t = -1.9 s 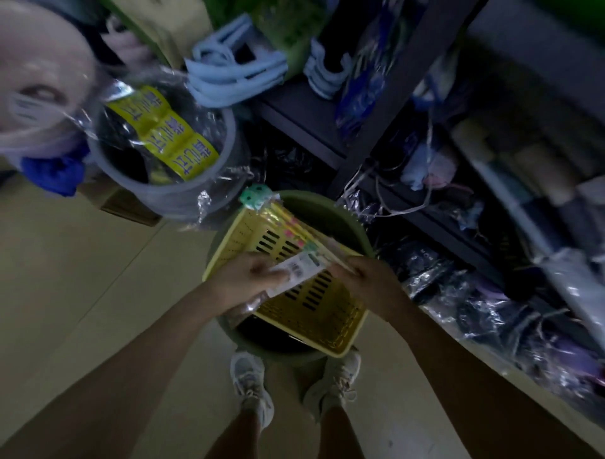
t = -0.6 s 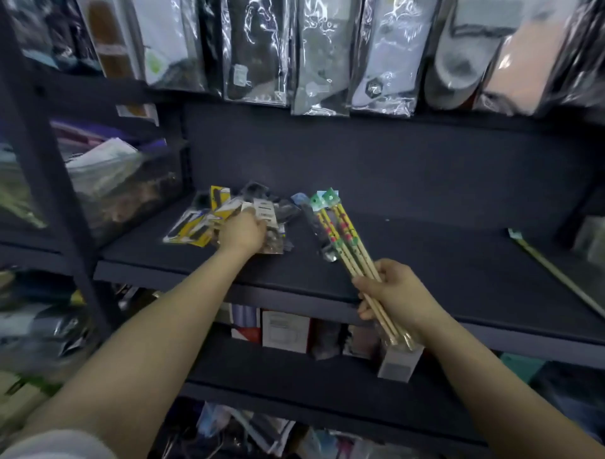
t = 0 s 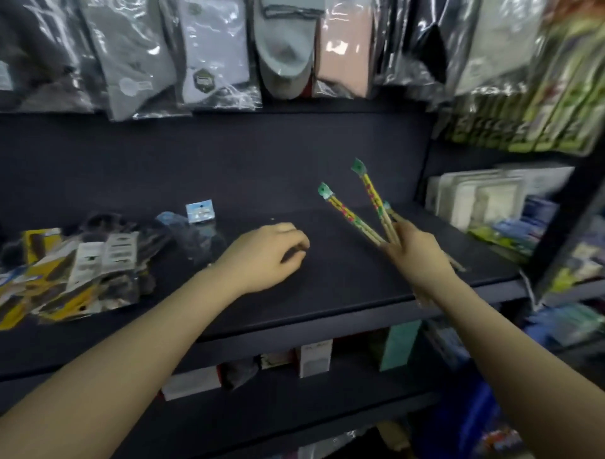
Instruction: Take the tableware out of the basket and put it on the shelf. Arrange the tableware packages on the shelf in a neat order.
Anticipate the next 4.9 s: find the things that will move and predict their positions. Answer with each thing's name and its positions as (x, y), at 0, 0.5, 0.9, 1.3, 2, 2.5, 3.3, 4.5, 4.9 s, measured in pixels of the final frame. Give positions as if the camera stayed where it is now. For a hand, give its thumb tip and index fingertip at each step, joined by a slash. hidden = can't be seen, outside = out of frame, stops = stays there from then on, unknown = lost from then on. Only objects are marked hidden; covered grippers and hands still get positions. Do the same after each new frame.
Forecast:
packaged chopsticks with green tags: (386, 235) (406, 220) (382, 221) hidden hidden hidden hidden hidden hidden
yellow carded spoon pack: hidden hidden (13, 288) outside outside outside outside hidden hidden
yellow carded spoon pack: hidden hidden hidden hidden (88, 295) (70, 286) (25, 255) outside outside
yellow carded spoon pack: hidden hidden hidden hidden hidden hidden (131, 251) outside outside
left hand: (302, 251)/(308, 247) (313, 256)/(319, 247) (124, 288)/(122, 273) outside outside outside (4, 279)/(16, 263) outside outside
right hand: (380, 242)/(389, 238) (369, 227)/(372, 220) (162, 274)/(156, 263) (9, 328)/outside (37, 277)/(44, 245) (82, 240)/(71, 238) (108, 244)/(109, 225) outside outside

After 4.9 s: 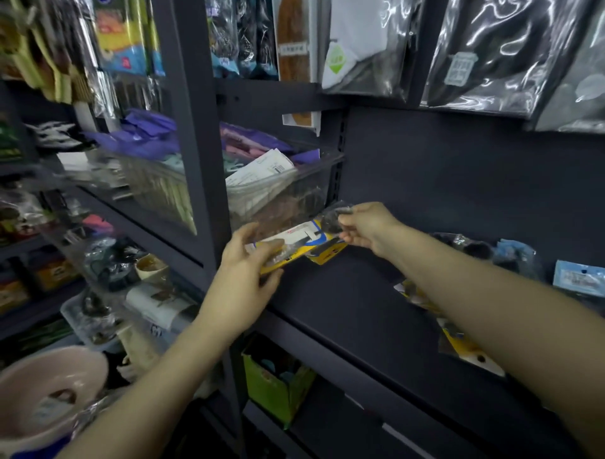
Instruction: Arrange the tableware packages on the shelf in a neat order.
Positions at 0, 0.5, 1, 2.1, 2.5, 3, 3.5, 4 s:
yellow carded spoon pack: (327, 249) (327, 249) (327, 249) (345, 239) (353, 230) (345, 233) (346, 233) (338, 240)
yellow carded spoon pack: (295, 239) (317, 234) (286, 247) (313, 232) hidden hidden hidden hidden
yellow carded spoon pack: hidden hidden (410, 285) (359, 249) (375, 231) (364, 240) (360, 247) (367, 243)
yellow carded spoon pack: hidden hidden hidden hidden (405, 243) (386, 247) (389, 247) (389, 269)
left hand: (276, 273)/(280, 241) (313, 274)/(309, 254) (345, 268)/(331, 256) (287, 250)/(293, 239) (388, 260)/(383, 250) (362, 282)/(361, 248) (352, 272)/(334, 234) (429, 279)/(422, 256)
right hand: (339, 219)/(339, 214) (362, 231)/(362, 226) (431, 253)/(432, 252) (333, 247)/(356, 237) (424, 220)/(421, 221) (404, 234)/(414, 236) (361, 271)/(359, 241) (451, 264)/(462, 273)

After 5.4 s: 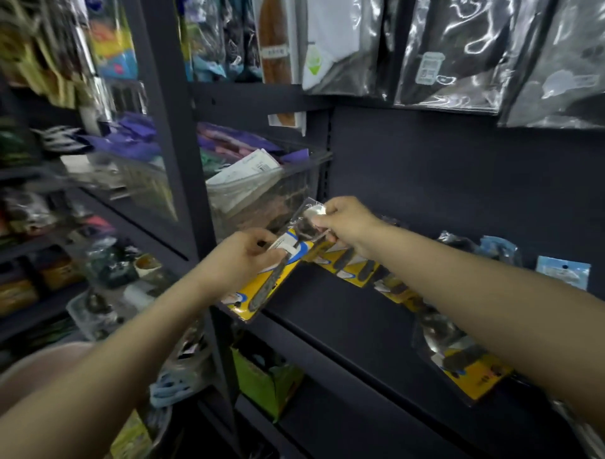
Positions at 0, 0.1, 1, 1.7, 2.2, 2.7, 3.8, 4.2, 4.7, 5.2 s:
yellow carded spoon pack: (276, 263) (275, 263) (265, 256) stops
yellow carded spoon pack: hidden hidden hidden (451, 267) (328, 249) (292, 268) (286, 271) stops
yellow carded spoon pack: hidden hidden hidden hidden hidden hidden (415, 269) (425, 245) (330, 273) (324, 285)
left hand: (287, 251)/(281, 254) (277, 254)/(265, 242) (340, 287)/(352, 268) (455, 266)/(447, 248) (300, 258)/(310, 257) (289, 305)/(286, 293) (379, 268)/(373, 269) (399, 255)/(391, 233) (331, 305)/(318, 263) (413, 296)/(413, 285)
right hand: (312, 219)/(320, 224) (307, 223)/(312, 228) (428, 293)/(431, 272) (438, 258)/(430, 253) (379, 220)/(384, 199) (341, 236)/(337, 239) (452, 245)/(458, 249) (450, 192)/(457, 197) (362, 248)/(376, 255) (511, 393)/(452, 336)

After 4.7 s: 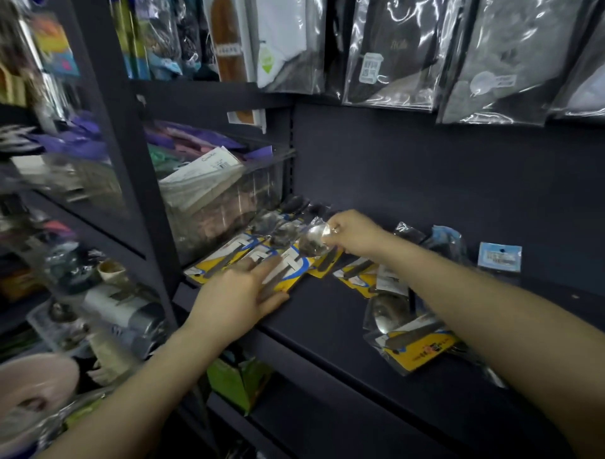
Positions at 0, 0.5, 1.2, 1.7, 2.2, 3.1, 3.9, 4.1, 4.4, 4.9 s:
yellow carded spoon pack: (288, 265) (279, 276) stops
yellow carded spoon pack: (419, 341) (423, 338) (369, 257) (350, 263) (370, 255) (369, 247) (362, 237) stops
yellow carded spoon pack: hidden hidden hidden (396, 285) (428, 286) (429, 253) (324, 295) (305, 299) (317, 298) (318, 303)
yellow carded spoon pack: (389, 292) (389, 292) (389, 292) (439, 316) (457, 300) stops
left hand: (290, 296)/(279, 257) (359, 281)/(363, 272) (372, 262)/(371, 261) (348, 268)/(346, 263) (364, 256)/(362, 244) (370, 279)/(370, 252) (308, 348)/(304, 316) (296, 354)/(306, 311) (292, 352)/(300, 311) (288, 354)/(306, 307)
right hand: (323, 241)/(336, 247) (447, 364)/(399, 317) (428, 251)/(415, 217) (408, 291)/(385, 270) (435, 267)/(440, 252) (457, 210)/(456, 205) (359, 257)/(357, 261) (346, 260)/(347, 268) (366, 259)/(363, 256) (356, 256)/(353, 240)

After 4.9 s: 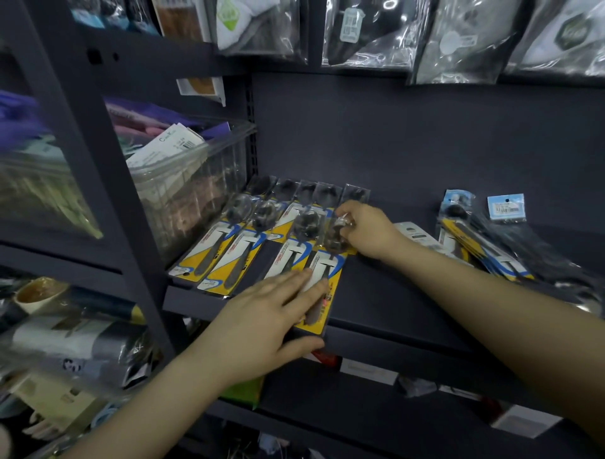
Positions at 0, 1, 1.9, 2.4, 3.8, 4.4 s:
yellow carded spoon pack: (291, 256) (274, 256) stops
yellow carded spoon pack: (322, 276) (310, 257) stops
yellow carded spoon pack: (421, 238) (447, 263) (348, 269) (340, 266) (320, 291) (320, 291)
yellow carded spoon pack: hidden hidden hidden hidden (414, 198) (404, 207)
yellow carded spoon pack: hidden hidden hidden hidden (389, 204) (337, 219)
yellow carded spoon pack: hidden hidden hidden hidden (332, 227) (283, 240)
left hand: (323, 328)/(319, 281) (333, 293)/(320, 259) (360, 295)/(347, 283) (361, 310)/(333, 297) (397, 196)/(402, 185) (336, 203)/(340, 205)
right hand: (347, 225)/(338, 210) (416, 246)/(413, 233) (361, 223)/(368, 228) (350, 223)/(355, 215) (459, 190)/(436, 179) (395, 190)/(401, 193)

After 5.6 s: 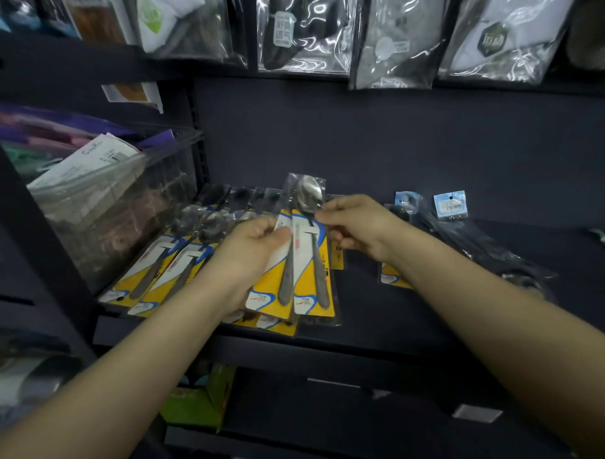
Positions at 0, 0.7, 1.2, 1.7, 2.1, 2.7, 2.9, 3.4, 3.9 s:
yellow carded spoon pack: (275, 304) (275, 304) (275, 304) (275, 304) (275, 304) (275, 304) (275, 304) (293, 260) (292, 262)
yellow carded spoon pack: (311, 251) (320, 297) (320, 297) (334, 290) (349, 267) (331, 260) (325, 262) (324, 281) (325, 280)
yellow carded spoon pack: (277, 265) (321, 233) (365, 238) (357, 211) stops
yellow carded spoon pack: (395, 273) (398, 250) (418, 288) (380, 280) (367, 285) (357, 280) (355, 282) stops
left hand: (289, 228)/(303, 230) (328, 231)/(339, 231) (381, 232)/(375, 229) (386, 264)/(373, 249) (388, 345)/(378, 291) (389, 346)/(370, 273) (375, 334)/(368, 274) (333, 343)/(335, 265) (345, 341)/(336, 267)
right hand: (316, 217)/(319, 221) (374, 233)/(389, 233) (415, 258)/(415, 243) (395, 227)/(400, 228) (359, 236)/(355, 233) (342, 216)/(349, 231) (352, 216)/(357, 231) (374, 253)/(359, 224) (359, 224)/(355, 218)

